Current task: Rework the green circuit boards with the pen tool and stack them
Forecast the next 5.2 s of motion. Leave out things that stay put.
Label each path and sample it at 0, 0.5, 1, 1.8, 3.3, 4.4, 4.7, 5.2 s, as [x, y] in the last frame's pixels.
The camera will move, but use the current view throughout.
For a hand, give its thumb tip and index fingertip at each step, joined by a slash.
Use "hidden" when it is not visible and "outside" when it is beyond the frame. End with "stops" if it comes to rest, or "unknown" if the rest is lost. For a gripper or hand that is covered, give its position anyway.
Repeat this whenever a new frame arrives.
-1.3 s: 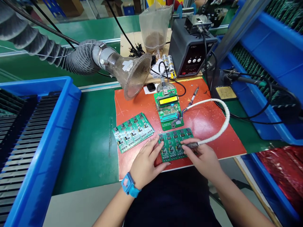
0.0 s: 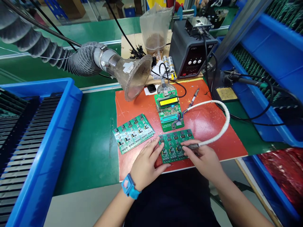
pen probe tool with white cable: [195, 146] [194, 146] [194, 146] [195, 146] [187, 149] stops
right hand: [184, 147]/[182, 145] [184, 147]/[183, 145] [184, 147]/[183, 145] [185, 146]/[183, 145] [177, 150]/[175, 148] stops

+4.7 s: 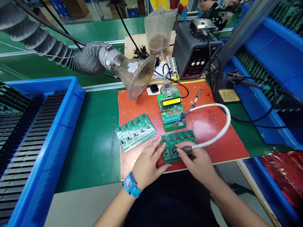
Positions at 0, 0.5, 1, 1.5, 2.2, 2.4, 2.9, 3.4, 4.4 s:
pen probe tool with white cable: [189, 149] [189, 149] [189, 149] [189, 148] [180, 151] stops
right hand: [180, 148]/[178, 148] [180, 149]/[178, 148] [179, 149]/[178, 149] [179, 148]/[178, 147] [172, 152]/[169, 150] stops

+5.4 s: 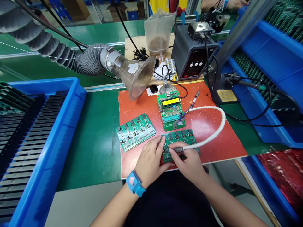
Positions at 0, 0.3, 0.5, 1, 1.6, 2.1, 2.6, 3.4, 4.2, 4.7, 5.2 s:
pen probe tool with white cable: [180, 149] [180, 149] [181, 149] [195, 151] [211, 141] [209, 144] stops
green circuit board panel: [180, 146] [180, 146] [181, 145] [180, 145] [137, 129] stops
left hand: [170, 162]/[166, 137] [170, 159]/[167, 134] [171, 159]/[168, 133] [174, 162]/[168, 134] [137, 143]/[125, 123] [135, 142]/[124, 124] [135, 143]/[125, 124] [165, 155]/[168, 149] [168, 158]/[167, 144] [170, 160]/[172, 147] [170, 160]/[171, 147]
right hand: [172, 149]/[170, 149] [172, 149]/[170, 149] [172, 149]/[170, 149] [184, 152]/[181, 148] [202, 142]/[201, 138] [199, 143]/[198, 141] stops

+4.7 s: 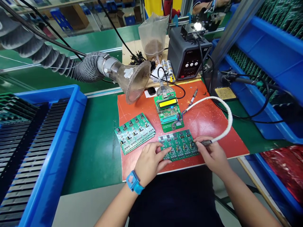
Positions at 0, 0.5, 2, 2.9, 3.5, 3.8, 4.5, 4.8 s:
pen probe tool with white cable: [207, 143] [207, 143] [199, 144] stops
left hand: [170, 161]/[171, 148] [170, 161]/[170, 148] [169, 161]/[171, 148] [178, 162]/[178, 146] [178, 161]/[175, 142] [184, 159]/[185, 145] [170, 161]/[170, 148] [168, 158]/[167, 148]
right hand: [198, 143]/[197, 142] [198, 143]/[197, 142] [190, 145]/[189, 143] stops

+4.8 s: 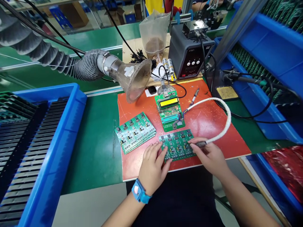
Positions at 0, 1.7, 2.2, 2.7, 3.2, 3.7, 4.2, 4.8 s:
pen probe tool with white cable: [202, 144] [203, 144] [203, 143] [203, 143] [203, 143] [204, 143] [196, 146] [196, 147]
right hand: [193, 144]/[191, 143] [193, 143]/[192, 143] [193, 144]/[191, 143] [192, 144]/[191, 143] [193, 144]/[191, 143] [193, 144]/[192, 141] [187, 146]/[185, 145] [186, 147]/[185, 145]

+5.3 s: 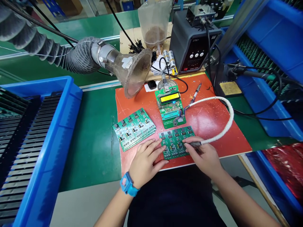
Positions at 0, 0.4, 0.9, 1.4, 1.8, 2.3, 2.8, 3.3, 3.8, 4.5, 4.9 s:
pen probe tool with white cable: [196, 144] [195, 144] [196, 145] [196, 142] [196, 142] [195, 142] [195, 142] [195, 142] [195, 142] [195, 142] [190, 145]
right hand: [187, 144]/[185, 143] [186, 144]/[184, 143] [186, 144]/[184, 143] [185, 142]/[185, 143] [186, 143]/[184, 142] [186, 143]/[184, 142] [186, 143]/[184, 143] [185, 143]/[184, 142] [185, 143]/[184, 143] [186, 143]/[185, 142] [180, 145]/[178, 144]

